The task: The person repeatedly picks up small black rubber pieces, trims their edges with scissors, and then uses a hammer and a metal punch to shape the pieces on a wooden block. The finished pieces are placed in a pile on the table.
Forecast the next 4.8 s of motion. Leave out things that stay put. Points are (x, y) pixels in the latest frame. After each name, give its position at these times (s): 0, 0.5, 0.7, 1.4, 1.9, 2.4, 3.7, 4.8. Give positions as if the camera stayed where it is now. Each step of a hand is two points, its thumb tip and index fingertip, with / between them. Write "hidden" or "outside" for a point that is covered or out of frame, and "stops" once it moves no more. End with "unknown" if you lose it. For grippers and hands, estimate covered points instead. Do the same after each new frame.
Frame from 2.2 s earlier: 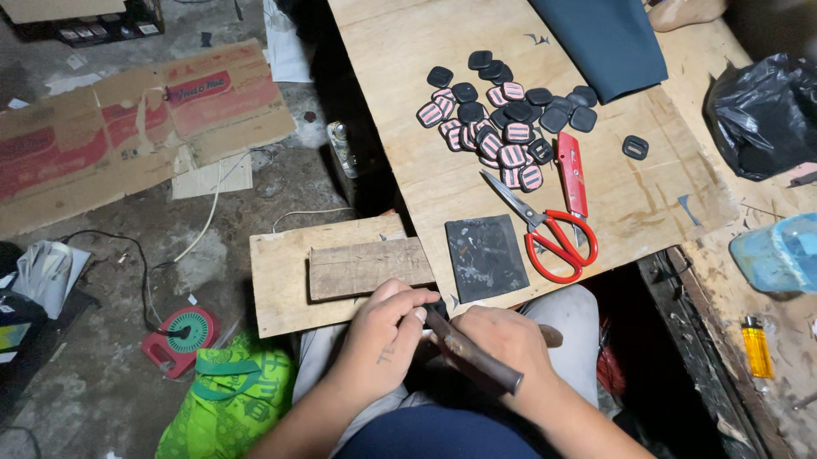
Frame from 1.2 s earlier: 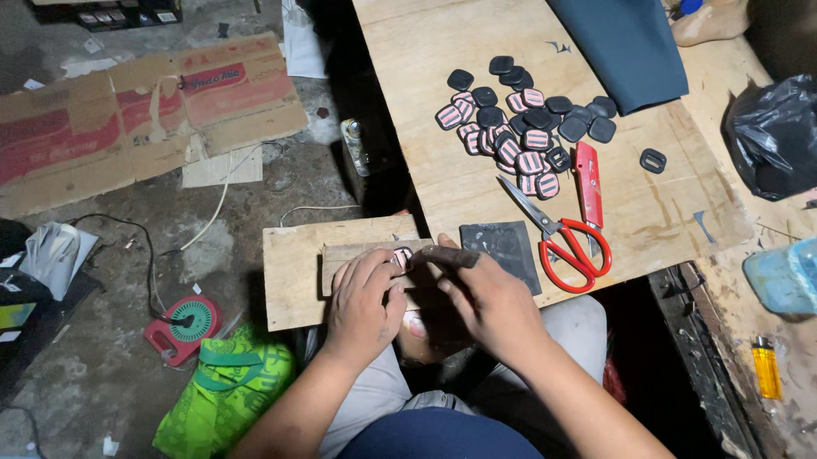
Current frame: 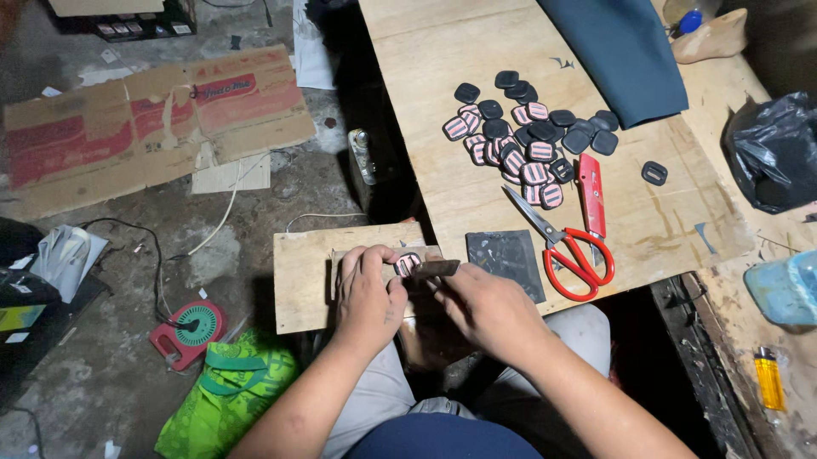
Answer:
wooden-handled cobbler's hammer: (449, 280) (465, 290) (449, 285) (445, 287) (446, 278) (529, 258) (540, 273) (540, 273)
blue plastic container: (788, 291) (788, 291) (788, 291) (788, 291) (788, 291) (788, 291) (788, 291) outside
black rubber piece with pink back: (407, 265) (411, 273) (410, 272) hidden hidden (412, 265) (641, 260) (668, 172)
left hand: (395, 282)/(391, 258) (398, 287)/(399, 268) (397, 287)/(401, 276) (397, 288)/(399, 286) (402, 292)/(401, 283) (400, 268)/(400, 267) (438, 251)/(419, 257) (426, 250)/(409, 255)
right hand: (442, 299)/(433, 269) (448, 304)/(442, 267) (437, 296)/(430, 257) (426, 296)/(420, 258) (426, 287)/(419, 255) (515, 272)/(524, 238) (665, 263)/(658, 255) (784, 237)/outside

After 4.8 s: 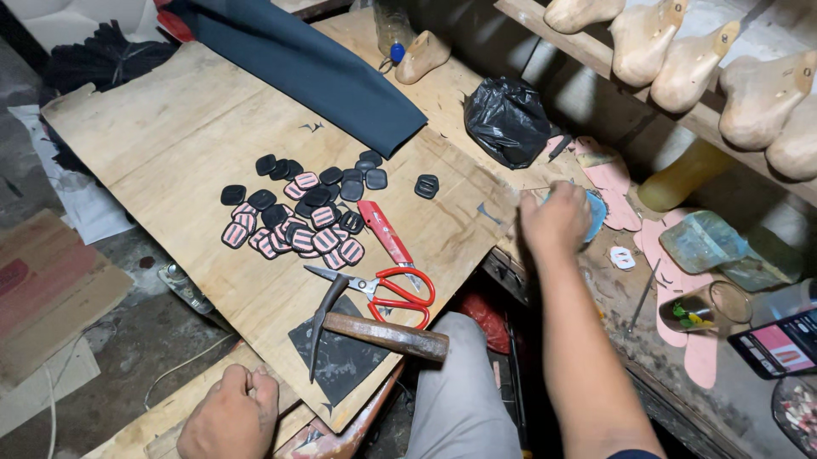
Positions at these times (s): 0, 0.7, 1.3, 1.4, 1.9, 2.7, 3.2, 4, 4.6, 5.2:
red-handled scissors: (374, 289) (374, 289) (374, 289) (374, 289) (374, 289) (374, 289) (374, 289) (374, 289) (375, 291) (407, 263)
blue plastic container: (578, 214) (557, 200) (490, 185) stops
black rubber piece with pink back: (428, 185) (428, 185) (420, 186) (432, 182) (491, 157) (485, 187) stops
black slotted rubber piece: (426, 189) (426, 189) (421, 188) (432, 184) (490, 159) hidden hidden hidden hidden hidden
black rubber piece with pink back: hidden hidden hidden hidden hidden (376, 180) (390, 223) (328, 344) (285, 414) (280, 415)
plain black rubber piece: hidden hidden hidden hidden hidden (377, 183) (391, 227) stops
left hand: (258, 374)/(244, 389) (257, 373)/(244, 389) (257, 374)/(244, 388) (257, 376)/(245, 387) (256, 377)/(242, 391) (256, 375)/(243, 389) (254, 382)/(242, 395) (261, 376)/(267, 376) (286, 418)/(278, 395) (270, 422)/(266, 407)
right hand: (523, 196)/(549, 184) (528, 231)/(527, 220) (425, 191)/(422, 169) (418, 187)/(414, 161) (476, 162)/(488, 147) (370, 184)/(372, 165) (392, 215)/(392, 207) (353, 349)/(351, 342) (388, 327)/(389, 304) (417, 301)/(419, 284)

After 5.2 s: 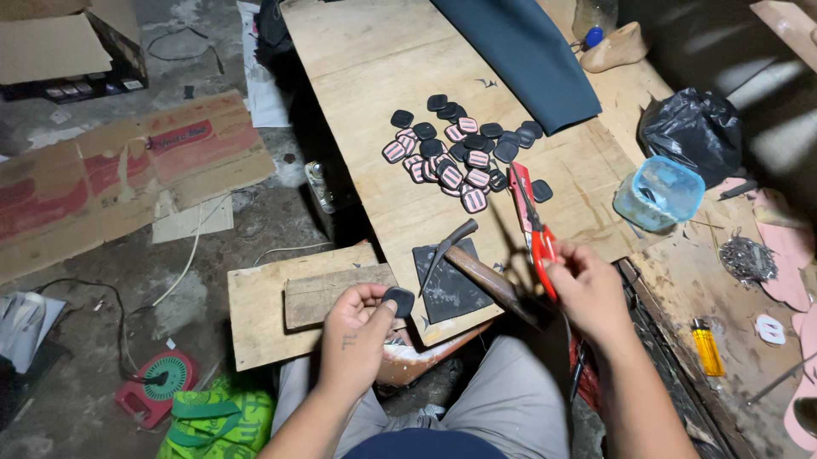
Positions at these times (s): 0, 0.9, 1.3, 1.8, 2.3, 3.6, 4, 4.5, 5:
red-handled scissors: (536, 233) (456, 359) (451, 361) (450, 366) (458, 370) (451, 366) stops
black rubber piece with pink back: (398, 302) (391, 288) (394, 290) (395, 293) (387, 279) (392, 298) (386, 277) (394, 290) (393, 294)
left hand: (391, 303)/(389, 291) (376, 286)/(384, 274) (379, 284)/(391, 274) (382, 287)/(393, 280) (380, 290)/(381, 267) (379, 282)/(387, 303) (377, 282)/(380, 283) (378, 282)/(393, 288) (379, 286)/(390, 293)
right hand: (543, 266)/(547, 254) (474, 363)/(438, 373) (454, 376)/(443, 376) (449, 385)/(447, 379) (459, 385)/(447, 376) (450, 388)/(454, 381) (453, 383)/(447, 375) (461, 371)/(438, 378) (453, 376)/(446, 380)

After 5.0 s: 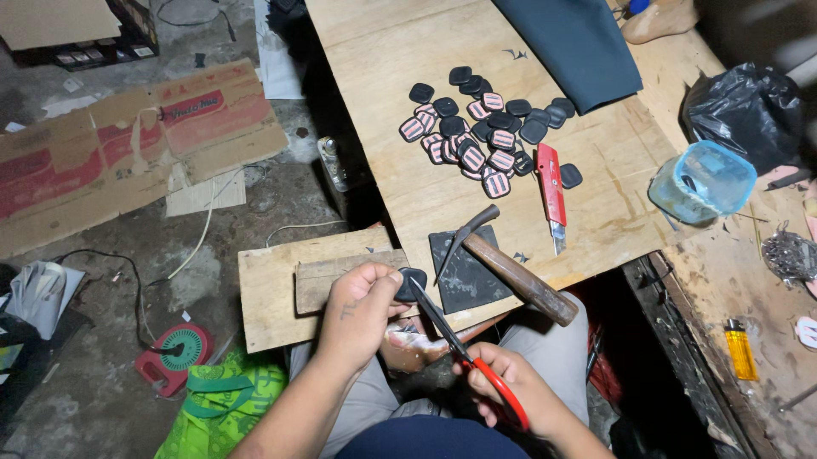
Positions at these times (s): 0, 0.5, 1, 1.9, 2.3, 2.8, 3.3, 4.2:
left hand: (394, 276)/(406, 283) (393, 278)/(405, 285) (396, 277)/(402, 279) (392, 275)/(399, 288) (395, 276)/(401, 291) (395, 277)/(402, 288) (395, 277)/(401, 266) (395, 281)/(400, 271)
right hand: (468, 371)/(460, 373) (465, 378)/(465, 373) (469, 374)/(460, 371) (460, 370)/(453, 372) (459, 373)/(451, 372) (459, 377)/(456, 375) (454, 385)/(455, 370) (452, 381)/(455, 366)

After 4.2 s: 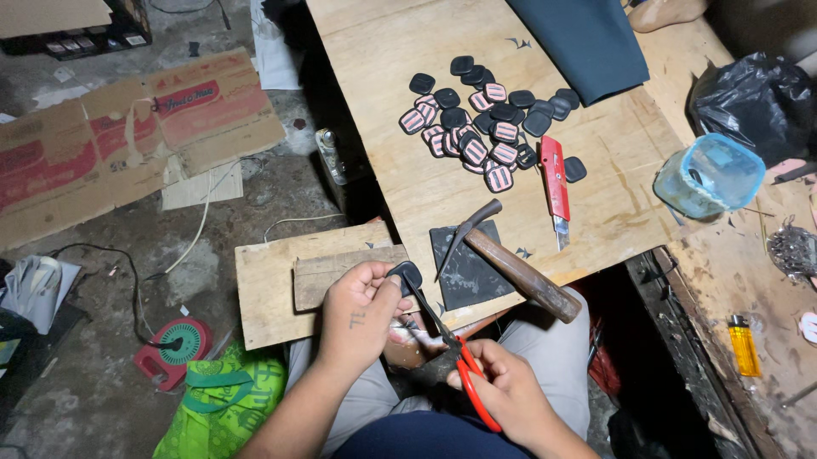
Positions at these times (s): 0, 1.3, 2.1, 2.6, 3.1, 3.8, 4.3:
red-handled scissors: (457, 349) (456, 346) (457, 343) (454, 351) (455, 354) (557, 216) (560, 214)
black rubber piece with pink back: (405, 278) (404, 279) (407, 276) (407, 276) (405, 277) (391, 298) (403, 304)
left hand: (396, 279)/(401, 268) (398, 283)/(400, 274) (402, 283)/(403, 275) (395, 281)/(394, 282) (393, 282)/(393, 284) (391, 300)/(391, 284) (391, 303)/(398, 290)
right hand: (454, 379)/(456, 364) (459, 372)/(458, 353) (457, 376)/(467, 342) (451, 377)/(450, 368) (452, 379)/(453, 374) (557, 238)/(575, 212) (503, 286)/(524, 262)

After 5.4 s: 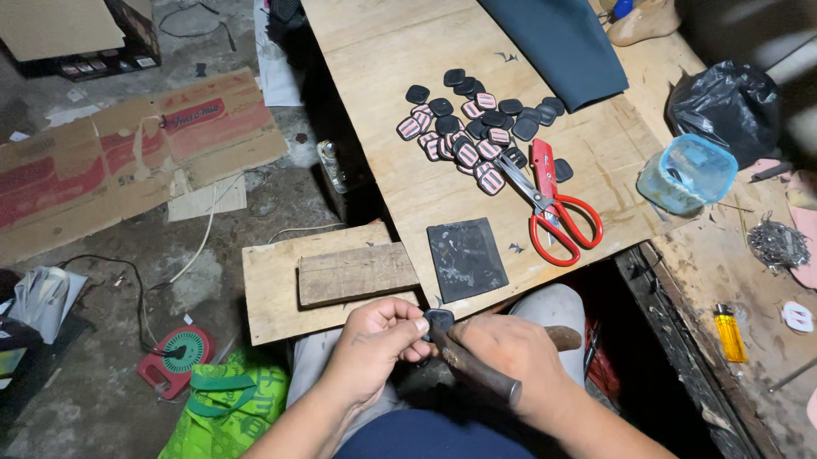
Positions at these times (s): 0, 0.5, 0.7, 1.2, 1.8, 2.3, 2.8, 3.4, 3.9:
wooden-handled cobbler's hammer: (492, 357) (498, 345) (496, 335) (508, 346) (488, 360) (491, 356) (467, 296) (423, 282) (418, 282)
black rubber piece with pink back: (438, 321) (414, 293) (437, 307) (435, 315) (432, 304) (434, 319) (372, 275) (364, 276) (363, 276)
left hand: (424, 323)/(425, 321) (398, 304)/(396, 287) (426, 322)/(424, 314) (420, 311)/(423, 307) (425, 316)/(425, 315) (419, 319)/(421, 317) (354, 297)/(356, 276) (370, 293)/(355, 264) (368, 293)/(348, 259)
right hand: (457, 364)/(462, 341) (457, 320)/(479, 310) (450, 314)/(466, 307) (451, 334)/(469, 317) (434, 354)/(460, 347) (437, 354)/(468, 353) (449, 313)/(432, 274) (401, 286)/(389, 257) (392, 287)/(385, 255)

